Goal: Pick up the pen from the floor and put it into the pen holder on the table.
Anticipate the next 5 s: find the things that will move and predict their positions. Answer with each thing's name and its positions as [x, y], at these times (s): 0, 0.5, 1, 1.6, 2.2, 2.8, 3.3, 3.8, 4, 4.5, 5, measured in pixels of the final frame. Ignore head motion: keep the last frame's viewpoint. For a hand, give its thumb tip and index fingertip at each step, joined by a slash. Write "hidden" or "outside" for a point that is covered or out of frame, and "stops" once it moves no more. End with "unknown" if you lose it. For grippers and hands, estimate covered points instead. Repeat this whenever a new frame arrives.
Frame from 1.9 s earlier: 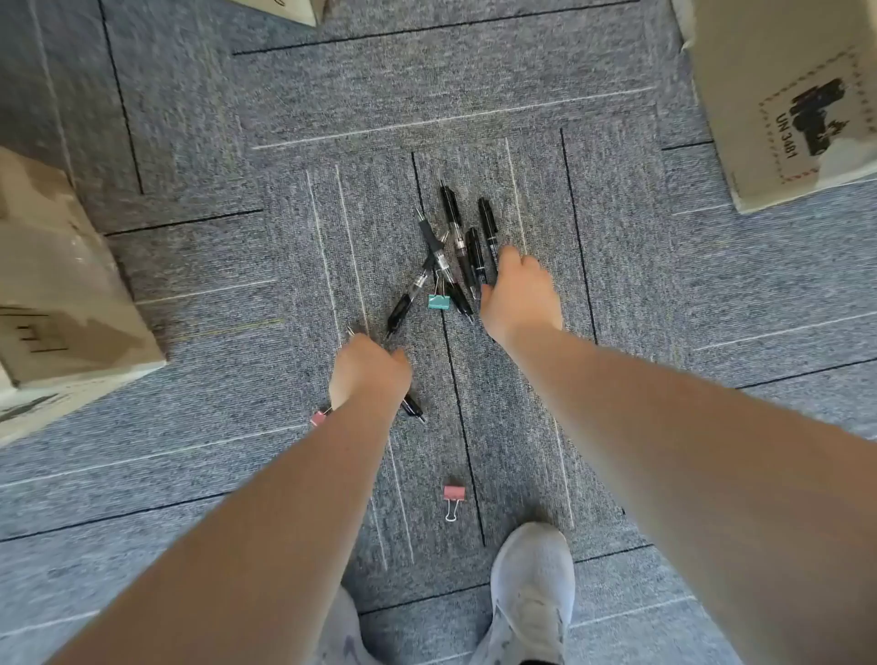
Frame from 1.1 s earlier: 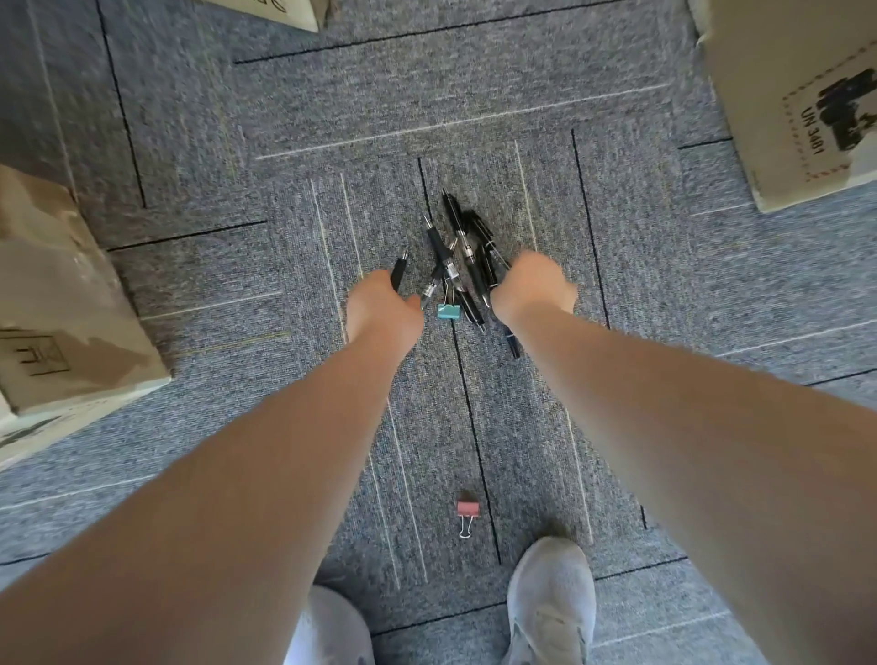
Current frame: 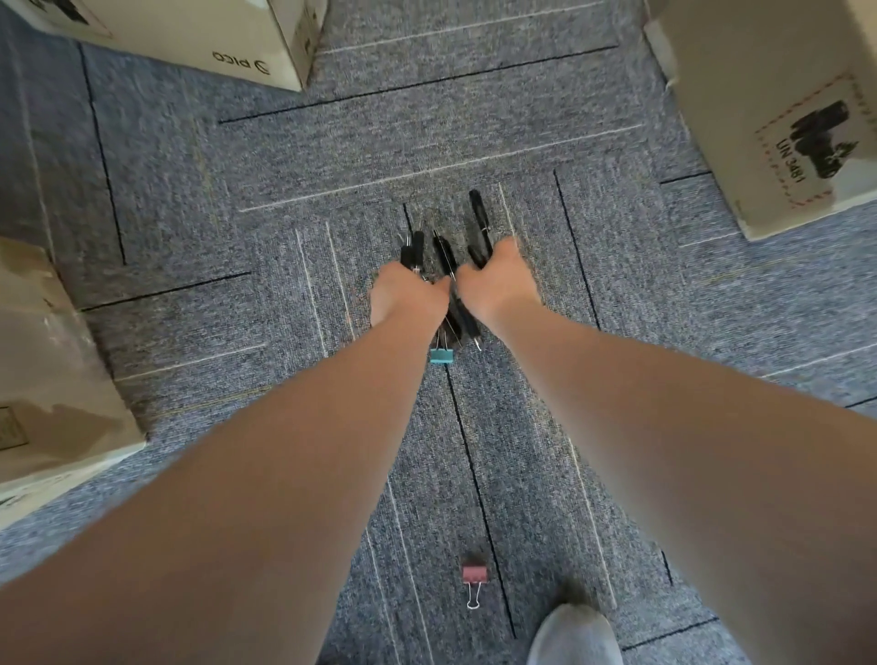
bunch of black pens: [414, 258] [374, 255] [353, 238] [334, 212] hidden hidden hidden hidden hidden hidden hidden
bunch of black pens: [481, 236] [477, 252] [450, 205] [467, 189] hidden hidden hidden hidden hidden hidden hidden
left hand: [446, 272]/[414, 281] [392, 267]/[374, 271] [373, 251]/[361, 250] [353, 222]/[344, 207] unknown
right hand: [468, 266]/[480, 259] [456, 281]/[472, 268] [437, 223]/[445, 208] [453, 211]/[469, 199] unknown

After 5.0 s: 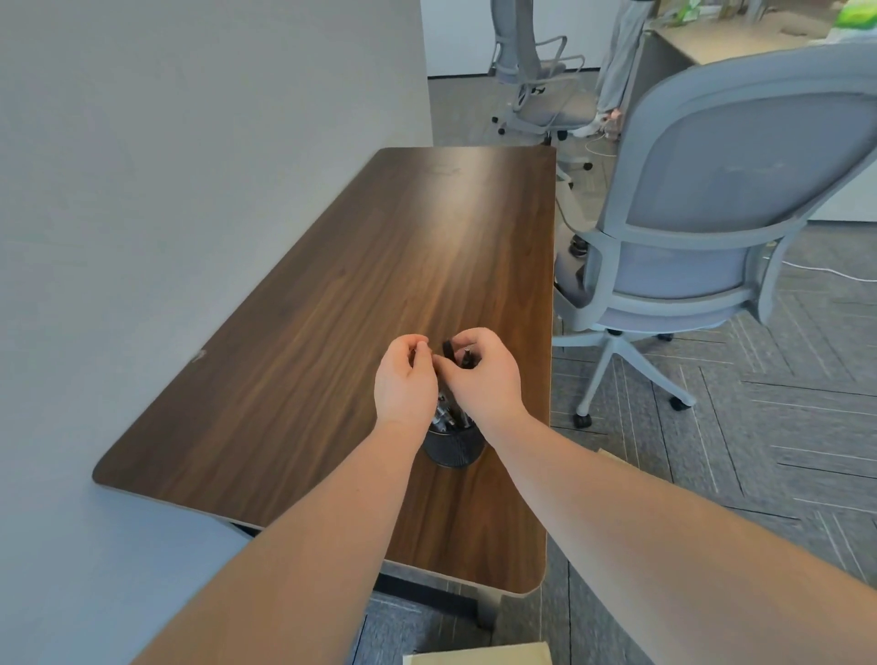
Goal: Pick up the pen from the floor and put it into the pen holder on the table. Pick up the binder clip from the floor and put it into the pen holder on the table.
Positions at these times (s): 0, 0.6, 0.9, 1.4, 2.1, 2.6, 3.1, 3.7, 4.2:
bunch of black pens: [459, 361] [444, 373] stops
left hand: [419, 341]/[425, 334] [449, 386]/[444, 365] [683, 534]/[658, 499] outside outside outside outside outside outside
right hand: [433, 354]/[450, 342] [502, 381]/[514, 356] [736, 529]/[728, 491] outside outside outside outside outside outside

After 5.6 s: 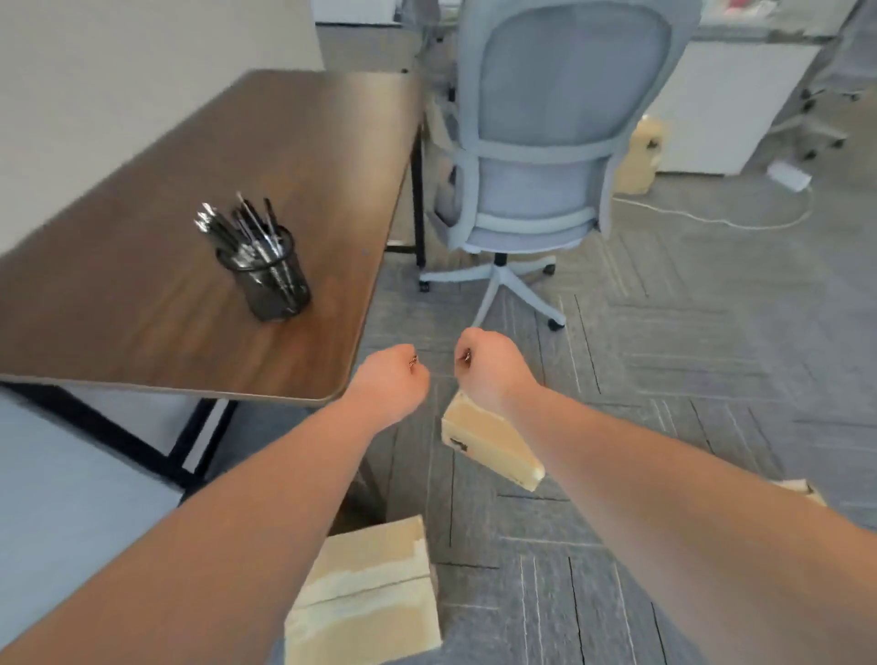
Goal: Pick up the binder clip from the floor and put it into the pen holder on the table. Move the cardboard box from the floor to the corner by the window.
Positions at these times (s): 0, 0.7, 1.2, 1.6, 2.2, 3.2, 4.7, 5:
pink and teal binder clips: [466, 358] [337, 282] [243, 227] [247, 232] [222, 267] hidden hidden hidden
cardboard box with torn tape marks: [367, 596] [367, 596] [367, 596] [367, 596] [367, 596] [367, 596] outside outside
left hand: [414, 360]/[408, 378] [224, 220]/[223, 230] [244, 249]/[241, 242] [241, 250]/[234, 234] [189, 433]/[174, 379] outside/[312, 621] outside outside
right hand: [468, 359]/[461, 358] [255, 218]/[251, 224] [251, 239]/[244, 224] [257, 242]/[241, 220] [207, 390]/[207, 345] [386, 638]/[389, 583] outside outside

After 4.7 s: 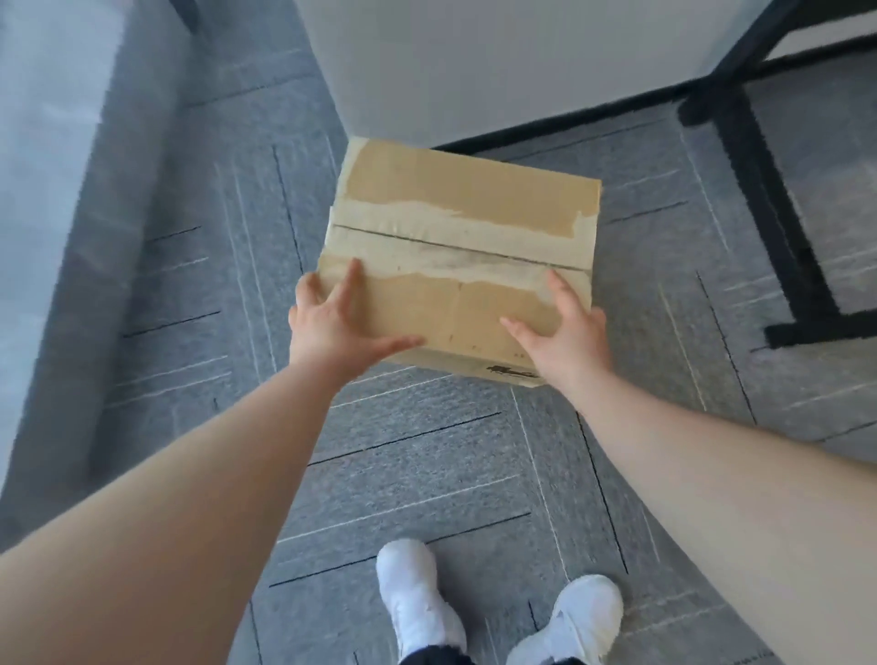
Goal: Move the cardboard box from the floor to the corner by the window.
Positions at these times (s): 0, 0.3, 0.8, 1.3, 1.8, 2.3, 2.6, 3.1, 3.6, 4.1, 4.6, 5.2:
cardboard box with torn tape marks: [462, 258] [278, 226] [170, 151] [205, 95] [239, 79] [239, 64] [237, 62] [229, 76] stops
left hand: [423, 334]/[353, 253] [176, 307]/[81, 240] [40, 176]/outside [119, 111]/[52, 71] [172, 100]/[126, 60] [178, 88]/[132, 41] [179, 91]/[136, 44] [122, 114]/[91, 73] [241, 166]/[244, 149] [652, 428]/[665, 371] outside outside
right hand: [504, 308]/[553, 260] [276, 252]/[323, 189] [134, 123]/[176, 74] [180, 62]/[213, 24] [222, 95]/[252, 36] [254, 92]/[250, 16] [256, 93]/[250, 15] [210, 88]/[229, 56] [373, 175]/[410, 176] [805, 554]/[844, 548] outside outside

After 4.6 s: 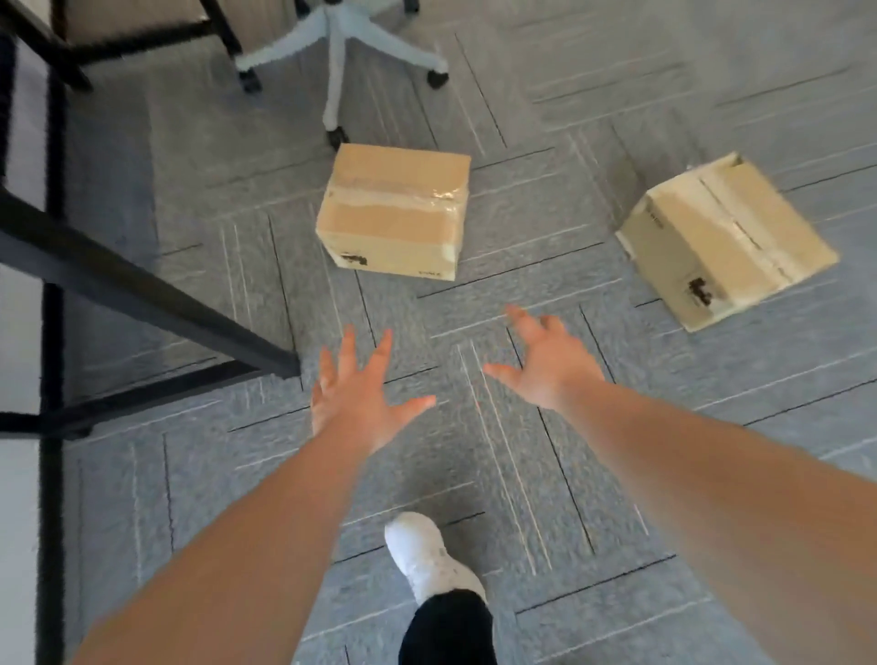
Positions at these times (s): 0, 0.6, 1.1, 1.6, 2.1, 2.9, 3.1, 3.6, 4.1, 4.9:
cardboard box with shiny tape: [395, 210] [395, 210] [399, 199] [393, 230] [384, 226] [307, 464] [234, 602] outside outside outside
left hand: [434, 398]/[384, 328] [387, 264]/[353, 210] [371, 248]/[339, 195] [372, 268]/[332, 225] [360, 276]/[304, 229] [317, 623]/[198, 607] outside outside unknown
right hand: [487, 363]/[510, 301] [417, 256]/[441, 206] [423, 252]/[437, 198] [435, 261]/[430, 213] [451, 267]/[439, 204] [426, 504]/[367, 430] [352, 655]/[269, 582] outside outside outside

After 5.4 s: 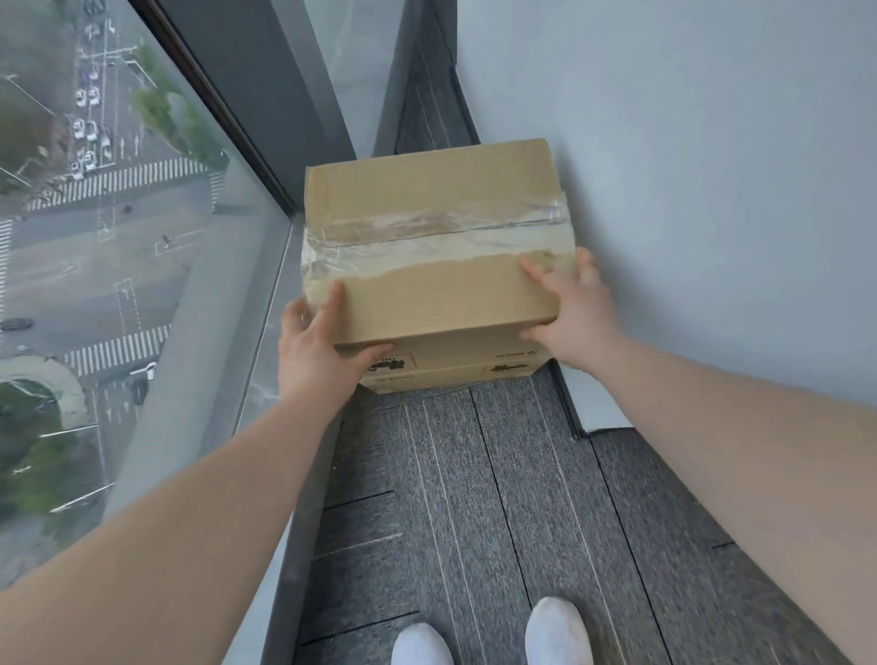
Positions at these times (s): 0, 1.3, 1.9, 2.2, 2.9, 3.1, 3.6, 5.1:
cardboard box with shiny tape: [436, 254] [409, 258] [409, 258] hidden hidden hidden hidden hidden
left hand: [390, 339]/[331, 276] [458, 454]/[443, 386] outside outside unknown
right hand: [522, 330]/[525, 253] [607, 492]/[632, 421] outside outside unknown

